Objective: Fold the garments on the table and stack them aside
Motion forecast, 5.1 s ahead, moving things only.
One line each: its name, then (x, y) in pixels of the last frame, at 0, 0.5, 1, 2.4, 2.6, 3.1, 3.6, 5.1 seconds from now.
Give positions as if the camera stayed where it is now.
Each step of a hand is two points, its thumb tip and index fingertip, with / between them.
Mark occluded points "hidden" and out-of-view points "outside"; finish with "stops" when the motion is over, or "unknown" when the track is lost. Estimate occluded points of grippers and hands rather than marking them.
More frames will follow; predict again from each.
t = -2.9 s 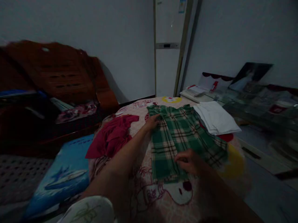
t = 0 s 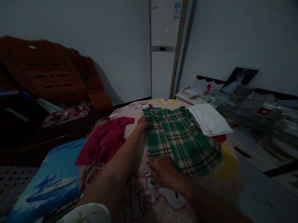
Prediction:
green plaid garment: (177, 138) (177, 138) (168, 140) (167, 140) (166, 140) (167, 142) (166, 145) (167, 146)
left hand: (150, 125)/(149, 119) (149, 124)/(150, 115) (139, 124)/(141, 115) (166, 130)/(164, 123) stops
right hand: (153, 172)/(152, 171) (151, 171)/(144, 165) (131, 177)/(126, 168) (221, 149)/(220, 151) (209, 136)/(209, 138) (192, 125)/(190, 127) (187, 118)/(186, 118) (172, 112)/(170, 113)

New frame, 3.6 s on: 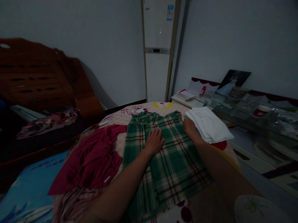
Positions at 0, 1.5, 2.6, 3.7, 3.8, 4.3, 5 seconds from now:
right hand: (186, 123)/(184, 123) (169, 117)/(167, 118) (164, 112)/(164, 112) (150, 121)/(148, 119) (150, 119)/(148, 119) (161, 125)/(161, 118) (181, 141)/(181, 133)

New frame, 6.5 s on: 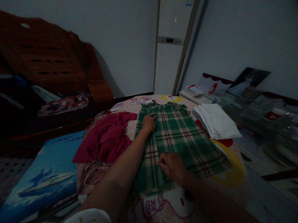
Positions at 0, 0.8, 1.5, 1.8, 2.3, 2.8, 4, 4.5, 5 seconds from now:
left hand: (155, 122)/(155, 119) (151, 115)/(154, 115) (154, 119)/(158, 113) (158, 124)/(158, 117) (167, 128)/(167, 121) unknown
right hand: (159, 163)/(161, 164) (162, 166)/(157, 164) (166, 165)/(162, 161) (164, 172)/(161, 165) (188, 141)/(186, 142) (219, 145)/(217, 145) (217, 147)/(220, 153) (230, 145)/(228, 148) (217, 148)/(219, 151)

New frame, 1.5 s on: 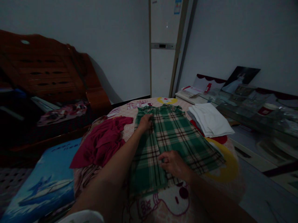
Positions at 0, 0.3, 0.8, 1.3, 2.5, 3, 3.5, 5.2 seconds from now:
green plaid garment: (168, 138) (167, 138) (168, 139) (166, 138) (167, 139) (167, 138) (166, 138) (160, 141)
left hand: (150, 121)/(154, 116) (154, 126)/(154, 120) (163, 130)/(163, 123) unknown
right hand: (162, 166)/(158, 162) (160, 173)/(157, 166) (182, 141)/(181, 142) (213, 143)/(212, 143) (211, 144)/(216, 151) (223, 142)/(222, 145) (212, 145)/(214, 148) (174, 162)/(169, 157)

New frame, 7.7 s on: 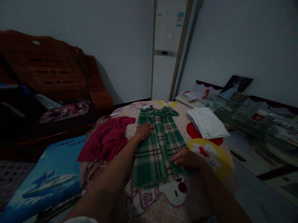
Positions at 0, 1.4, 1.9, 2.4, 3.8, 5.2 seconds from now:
green plaid garment: (159, 142) (161, 142) (162, 143) (161, 143) (160, 138) (157, 125)
left hand: (152, 130)/(154, 126) (163, 121)/(166, 118) (161, 122)/(162, 120) (156, 123)/(156, 121) (164, 187)/(163, 176) (151, 145)/(154, 144)
right hand: (175, 164)/(170, 163) (179, 170)/(175, 171) (177, 172)/(174, 173) (177, 170)/(175, 173) (191, 175)/(180, 169) (175, 139)/(172, 140)

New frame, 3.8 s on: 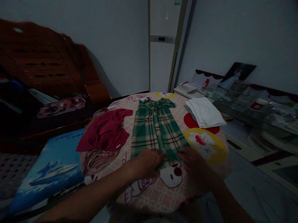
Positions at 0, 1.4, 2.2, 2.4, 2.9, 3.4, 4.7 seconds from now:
green plaid garment: (156, 128) (153, 116) (163, 141) (164, 141) (162, 142) (162, 141) (160, 139)
left hand: (160, 173)/(160, 163) (148, 136)/(151, 135) (159, 145)/(163, 145) (146, 111)/(148, 111) (143, 111)/(141, 112) (140, 108)/(138, 107) (143, 114)/(146, 114)
right hand: (186, 162)/(176, 156) (172, 129)/(169, 130) (185, 153)/(183, 154) (177, 125)/(176, 129) (175, 110)/(176, 111) (181, 110)/(181, 109) (156, 126)/(157, 125)

